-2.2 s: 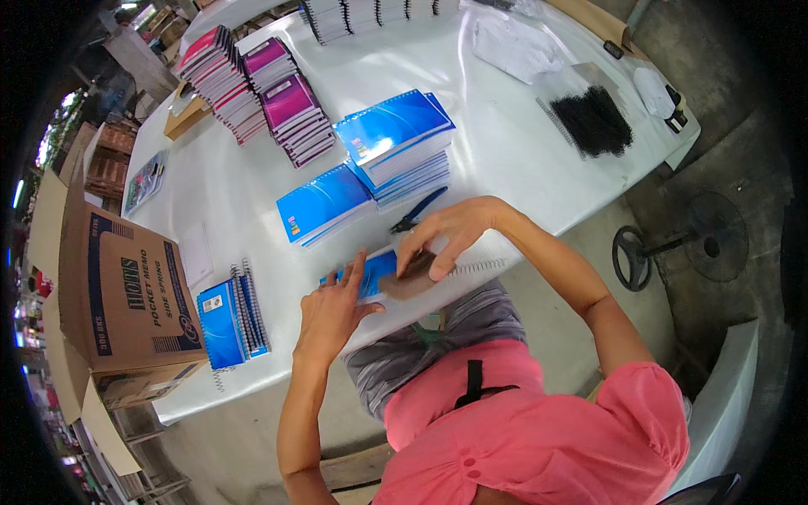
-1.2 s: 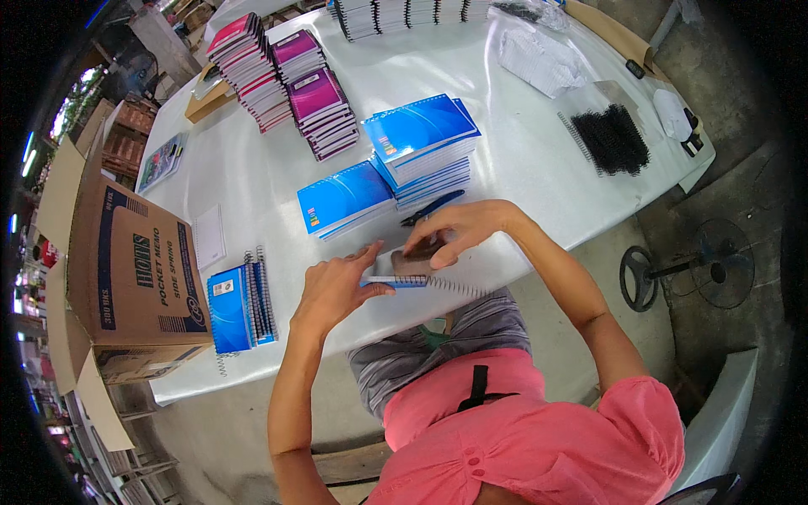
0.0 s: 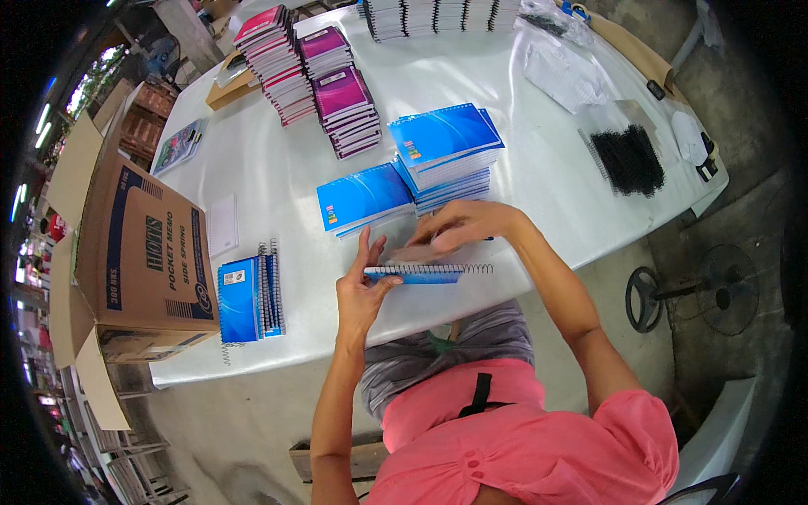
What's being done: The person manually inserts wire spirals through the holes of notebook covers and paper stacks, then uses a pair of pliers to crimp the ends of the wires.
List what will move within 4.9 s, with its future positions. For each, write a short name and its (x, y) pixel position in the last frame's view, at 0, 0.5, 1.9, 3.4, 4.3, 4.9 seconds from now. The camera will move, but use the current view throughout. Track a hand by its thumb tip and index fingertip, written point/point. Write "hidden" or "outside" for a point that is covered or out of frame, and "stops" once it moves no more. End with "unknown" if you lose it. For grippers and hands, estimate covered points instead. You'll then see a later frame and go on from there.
brown rubber pad: (417, 254) (510, 208) (537, 185) stops
blue-handled pliers: (450, 218) (450, 218) (431, 314) (495, 214) stops
blue pocket notebook: (412, 275) (415, 278) (397, 255) (232, 298) stops
blue pocket notebook: (364, 197) (364, 197) (364, 197) (388, 254) (403, 283) (411, 287)
black wire spiral: (432, 269) (427, 271) (404, 257) (251, 290) stops
left hand: (406, 280)/(365, 224) (398, 283)/(394, 247) (399, 282)/(386, 248) (391, 283)/(396, 244) (408, 277)/(403, 239) (415, 287)/(420, 249)
right hand: (431, 253)/(409, 246) (519, 226)/(507, 203) (433, 311)/(420, 300) (418, 236)/(408, 238) (541, 156)/(545, 145) (577, 155)/(577, 147)

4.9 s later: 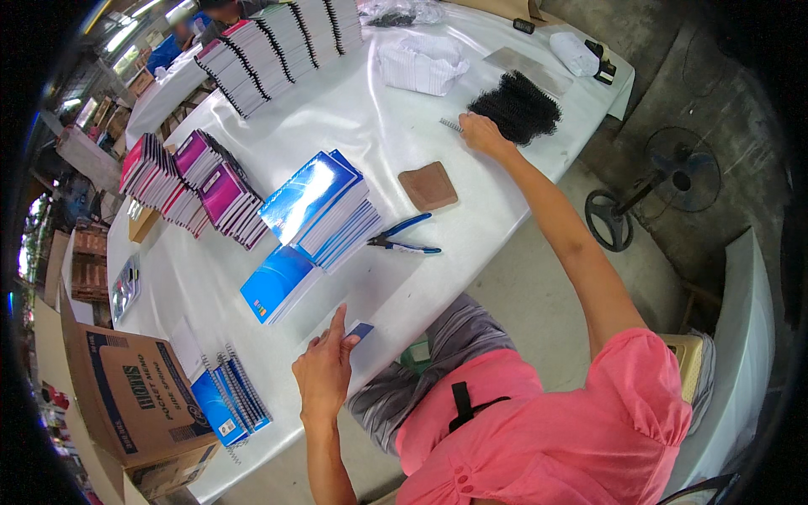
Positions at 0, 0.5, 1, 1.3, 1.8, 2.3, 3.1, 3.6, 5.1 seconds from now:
brown rubber pad: (428, 187) (428, 187) (428, 187) (428, 187) (428, 187) (428, 185) (352, 326) (353, 317) (450, 170)
blue pocket notebook: (352, 337) (350, 328) (350, 329) (350, 328) (339, 325) (358, 348) (342, 348) (333, 347) (282, 331)
black wire spiral: (457, 128) (382, 282) (373, 303) (367, 307) (392, 296) (384, 342) (367, 331) (369, 333) (279, 320)
left hand: (353, 338)/(341, 303) (352, 324)/(336, 296) (353, 325)/(338, 296) (358, 325)/(341, 290) (364, 329)/(349, 297) (383, 351)/(382, 320) (356, 350)/(326, 295) (350, 355)/(311, 301) (279, 343)/(258, 321)
right hand: (466, 132)/(463, 123) (388, 284)/(370, 281) (377, 299)/(359, 298) (375, 309)/(366, 301) (376, 329)/(365, 313) (450, 186)/(440, 170) (387, 319)/(361, 320) (376, 325)/(362, 313) (412, 245)/(404, 224)

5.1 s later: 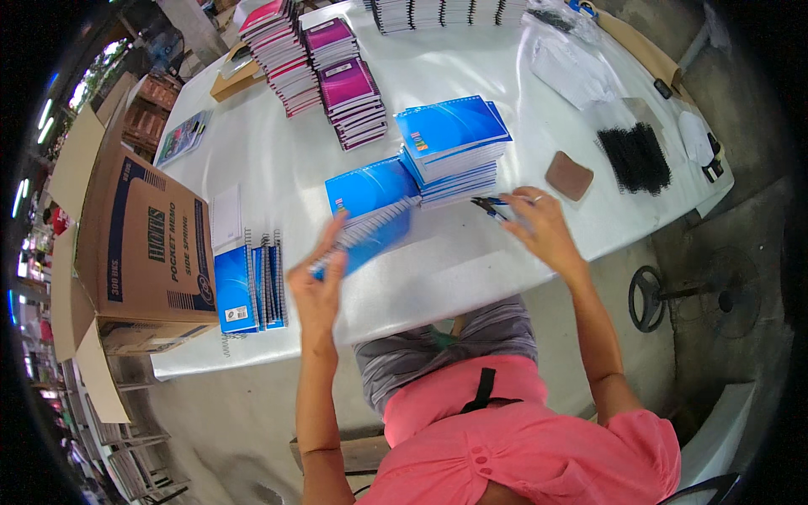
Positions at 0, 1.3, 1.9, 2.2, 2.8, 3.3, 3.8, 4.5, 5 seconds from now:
blue-handled pliers: (494, 207) (466, 222) stops
blue pocket notebook: (364, 240) (236, 259) (224, 305) stops
blue pocket notebook: (370, 184) (370, 184) (370, 184) (370, 184) (369, 192) (368, 191) (400, 266) (412, 272) (415, 276)
black wire spiral: (366, 227) (231, 253) (245, 287) (250, 293) (250, 293) (250, 293) (250, 293) hidden hidden
left hand: (348, 251)/(336, 219) (233, 304)/(208, 247) (215, 304)/(209, 285) (322, 249)/(298, 203) (376, 225)/(375, 192) (371, 220)/(374, 190) (376, 286)/(307, 247) (425, 280)/(427, 242) (421, 277)/(418, 233)
right hand: (509, 224)/(509, 201) (456, 234)/(446, 203) (271, 324)/(236, 322) (365, 300)/(338, 292) (428, 262)/(418, 261) (424, 242)/(413, 251) (426, 269)/(423, 256) (577, 139)/(579, 137) (603, 140)/(601, 137)

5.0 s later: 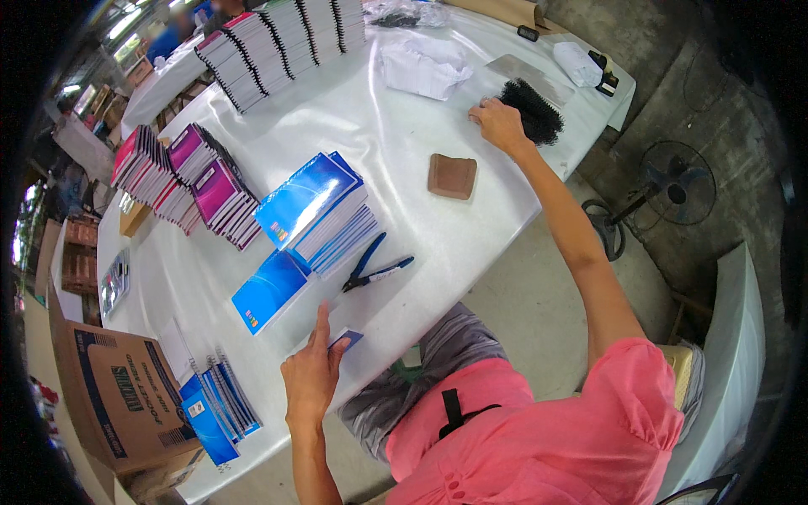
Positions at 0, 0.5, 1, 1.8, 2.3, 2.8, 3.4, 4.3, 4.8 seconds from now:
black wire spiral: hidden hidden (514, 89) (366, 299) (367, 293) (368, 298) (364, 311) (371, 319) (385, 311)
right hand: (477, 119)/(474, 117) (491, 110)/(499, 105) (502, 100)/(508, 99) (374, 301)/(359, 294) (375, 296)/(358, 291) (377, 307)/(363, 302) (365, 323)/(347, 321) (377, 329)/(361, 327) (360, 331)/(352, 321)

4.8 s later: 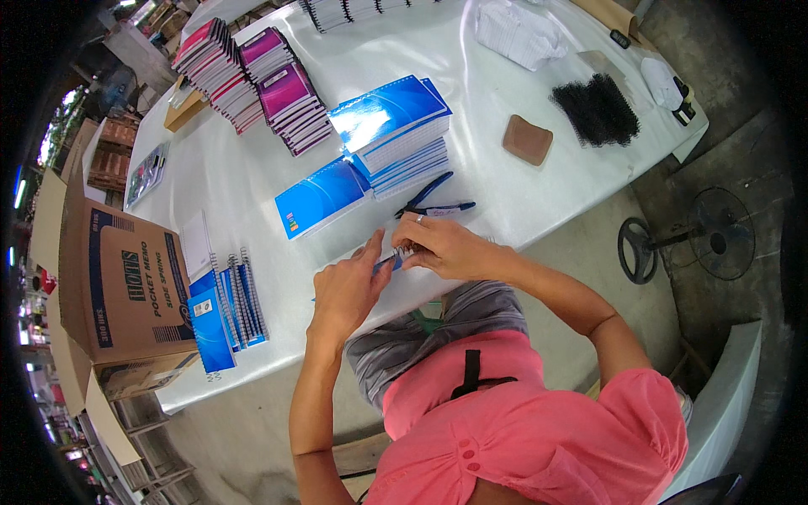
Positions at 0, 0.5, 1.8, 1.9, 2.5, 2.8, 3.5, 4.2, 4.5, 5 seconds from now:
brown rubber pad: (528, 140) (528, 140) (520, 138) (522, 140) (408, 249) (408, 245) (386, 241) (383, 247) (373, 257) (363, 256)
blue pocket notebook: (377, 266) (373, 268) (387, 286) (385, 288) (379, 278) (377, 279) (373, 273) (382, 272) stops
black wire spiral: (436, 247) (438, 244) (445, 270) (435, 282) (445, 260) (433, 262) (414, 247) (401, 259) stops
left hand: (390, 265)/(380, 230) (391, 253)/(386, 226) (389, 296)/(398, 255) (389, 300)/(400, 255) (389, 289)/(361, 228) (388, 285)/(361, 220) (372, 280)/(313, 219) (376, 277)/(313, 238) (381, 277)/(318, 235) (375, 279)/(311, 240)
right hand: (404, 262)/(399, 249) (402, 263)/(397, 248) (515, 153)/(514, 116) (524, 167)/(515, 131) (429, 259)/(403, 246) (438, 242)/(397, 240) (406, 225)/(376, 240) (406, 235)/(376, 245) (386, 256)/(368, 250) (372, 263)/(361, 247)

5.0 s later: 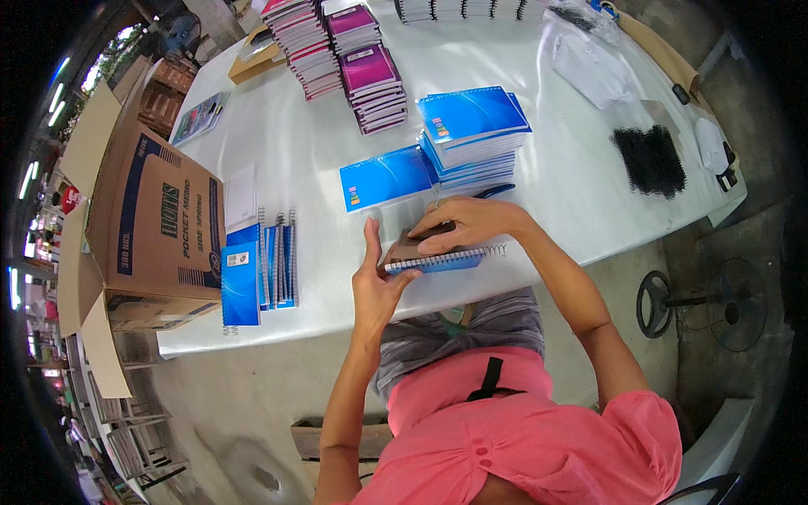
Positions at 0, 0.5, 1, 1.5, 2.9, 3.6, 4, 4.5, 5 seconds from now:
brown rubber pad: (417, 245) (577, 175) (567, 179) stops
blue-handled pliers: (492, 192) (492, 192) (492, 192) (492, 192) (480, 216) (434, 289) (450, 266) (458, 199) (484, 210)
blue pocket notebook: (434, 263) (437, 260) (409, 264) (408, 265) (403, 251) (403, 237) (361, 245) (250, 265) (252, 256)
black wire spiral: (448, 258) (450, 251) (450, 252) (450, 250) (415, 256) (413, 240) (371, 249) (272, 260) (275, 246)
left hand: (422, 270)/(367, 217) (402, 264)/(406, 231) (396, 262)/(399, 234) (399, 265)/(400, 240) (408, 281)/(397, 241) (408, 274)/(393, 233) (361, 280)/(347, 238) (260, 328)/(244, 286) (270, 301)/(253, 277)
right hand: (425, 254)/(414, 237) (555, 188)/(562, 161) (410, 264)/(407, 248) (405, 263)/(403, 249) (485, 225)/(487, 202) (438, 303)/(438, 279) (450, 268)/(451, 269) (458, 207)/(457, 190) (400, 197)/(390, 179)

